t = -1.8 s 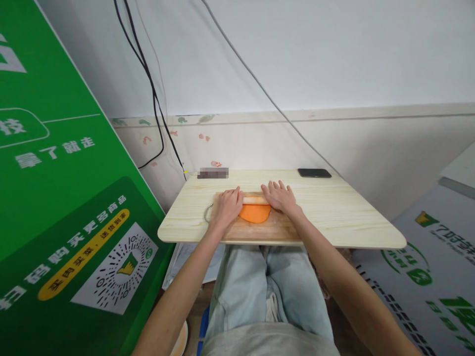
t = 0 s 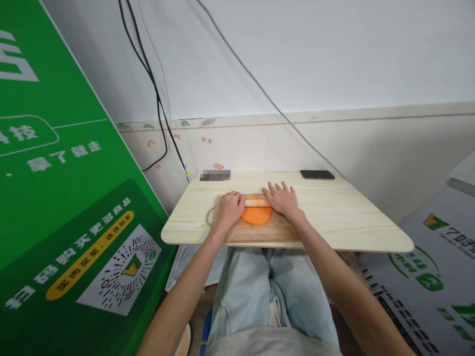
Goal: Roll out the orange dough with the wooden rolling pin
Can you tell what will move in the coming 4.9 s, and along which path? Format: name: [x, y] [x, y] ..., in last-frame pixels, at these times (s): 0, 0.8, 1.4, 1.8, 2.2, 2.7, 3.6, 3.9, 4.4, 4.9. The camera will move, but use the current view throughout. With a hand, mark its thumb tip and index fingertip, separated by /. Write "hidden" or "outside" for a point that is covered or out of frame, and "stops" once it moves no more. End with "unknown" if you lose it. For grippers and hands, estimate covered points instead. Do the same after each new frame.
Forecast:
wooden rolling pin: [257, 203] [258, 204] [258, 213] [258, 204] [258, 209] [258, 205] [259, 203] [260, 205] [260, 203] [258, 208]
left hand: [241, 194]/[243, 203] [242, 195]/[243, 203] [241, 196]/[244, 195] [241, 195]/[242, 193] [241, 196]/[242, 194] [242, 195]/[244, 198] [242, 195]/[244, 202] stops
right hand: [265, 189]/[269, 183] [268, 193]/[270, 188] [266, 224]/[272, 207] [270, 191]/[273, 188] [273, 207]/[277, 199] [272, 194]/[272, 193] [272, 191]/[273, 191] [275, 196]/[275, 191] [273, 194]/[274, 192] [272, 211]/[273, 199]

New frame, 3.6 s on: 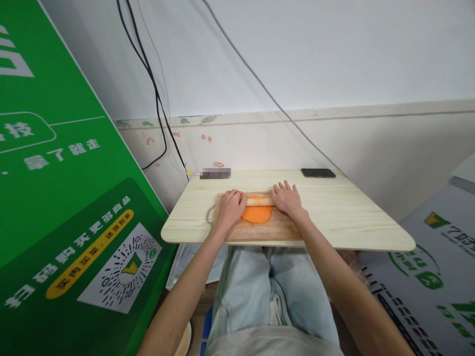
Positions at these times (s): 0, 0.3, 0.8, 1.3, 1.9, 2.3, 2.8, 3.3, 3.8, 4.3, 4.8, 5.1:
right hand: [273, 189]/[273, 189] [275, 195]/[276, 189] [274, 192]/[275, 191] [272, 210]/[274, 198] [270, 189]/[270, 186] [269, 219]/[272, 203] [273, 187]/[274, 185] [269, 220]/[272, 203] [275, 195]/[274, 194] [274, 199]/[275, 197] [272, 216]/[278, 203] [273, 206]/[278, 198]

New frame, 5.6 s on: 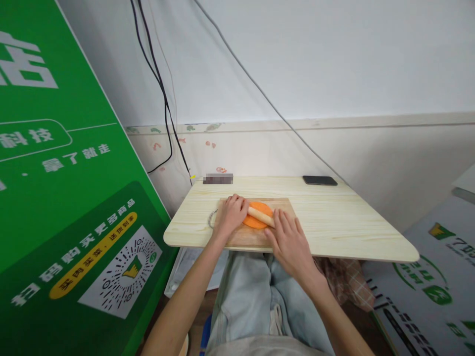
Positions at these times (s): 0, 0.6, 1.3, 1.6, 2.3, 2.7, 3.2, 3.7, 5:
wooden rolling pin: [262, 217] [260, 206] [260, 213] [260, 207] [260, 208] [261, 214] [260, 210] [259, 217] [258, 213]
right hand: [267, 229]/[273, 210] [270, 197]/[272, 193] [262, 212]/[271, 203] [265, 197]/[272, 195] [266, 198]/[272, 198] [262, 217]/[272, 204] [268, 204]/[272, 201] [257, 224]/[270, 210] [264, 212]/[271, 201]

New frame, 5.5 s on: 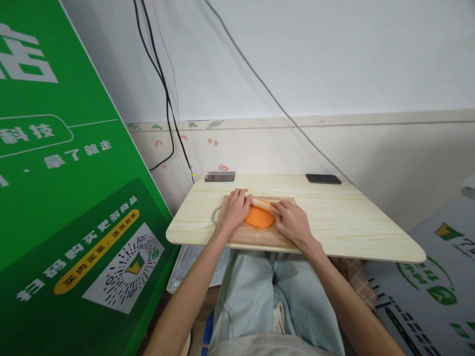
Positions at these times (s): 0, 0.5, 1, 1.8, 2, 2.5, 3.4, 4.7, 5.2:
wooden rolling pin: [264, 206] [276, 191] [276, 191] [276, 191] [273, 192] [260, 205] [262, 210] [262, 226] [260, 207]
left hand: [248, 194]/[250, 191] [269, 231]/[269, 207] [267, 221]/[266, 197] [268, 228]/[269, 205] [266, 225]/[269, 204] [243, 191]/[246, 190] [248, 199]/[246, 190] [246, 222]/[245, 207] [248, 195]/[244, 183]
right hand: [273, 211]/[270, 205] [284, 201]/[283, 196] [285, 201]/[283, 195] [285, 201]/[283, 195] [282, 202]/[281, 196] [272, 207]/[268, 206] [276, 200]/[278, 191] [279, 225]/[280, 207] [273, 197]/[273, 191]

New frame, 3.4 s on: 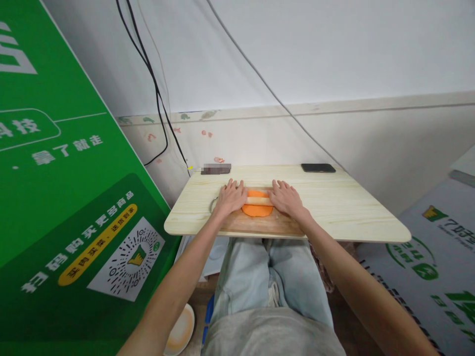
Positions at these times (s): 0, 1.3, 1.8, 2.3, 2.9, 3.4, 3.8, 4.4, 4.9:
wooden rolling pin: [258, 201] [257, 216] [256, 198] [256, 192] [256, 195] [255, 202] [253, 208] [256, 197] [257, 193]
left hand: [244, 190]/[241, 182] [242, 212]/[240, 198] [244, 186]/[240, 175] [242, 175]/[243, 172] [242, 185]/[240, 173] [239, 192]/[239, 179] [237, 199]/[240, 185] [243, 185]/[243, 172] [252, 178]/[257, 173]
right hand: [270, 190]/[273, 181] [273, 213]/[274, 196] [268, 187]/[268, 182] [270, 174]/[271, 179] [269, 181]/[270, 180] [271, 191]/[272, 181] [272, 201]/[278, 185] [270, 188]/[272, 176] [269, 183]/[270, 177]

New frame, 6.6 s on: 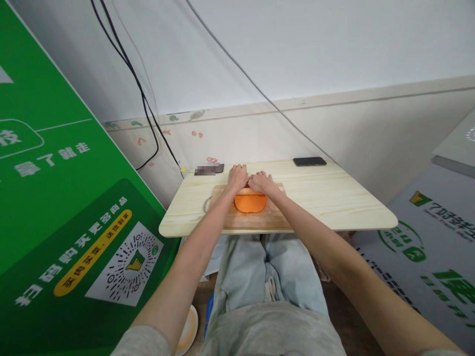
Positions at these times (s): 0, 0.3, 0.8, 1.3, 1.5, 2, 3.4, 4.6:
wooden rolling pin: [251, 191] [250, 193] [251, 196] [251, 192] [251, 189] [251, 189] [253, 203] [252, 196]
left hand: [243, 173]/[245, 172] [243, 179]/[244, 173] [241, 186]/[238, 173] [240, 181]/[238, 170] [241, 171]/[240, 159] [244, 169]/[241, 162] [243, 191]/[237, 177] [246, 182]/[244, 176]
right hand: [251, 179]/[251, 180] [250, 182]/[250, 173] [250, 190]/[251, 177] [249, 184]/[250, 173] [249, 176]/[248, 171] [249, 170]/[251, 169] [253, 195]/[256, 186] [252, 189]/[254, 179]

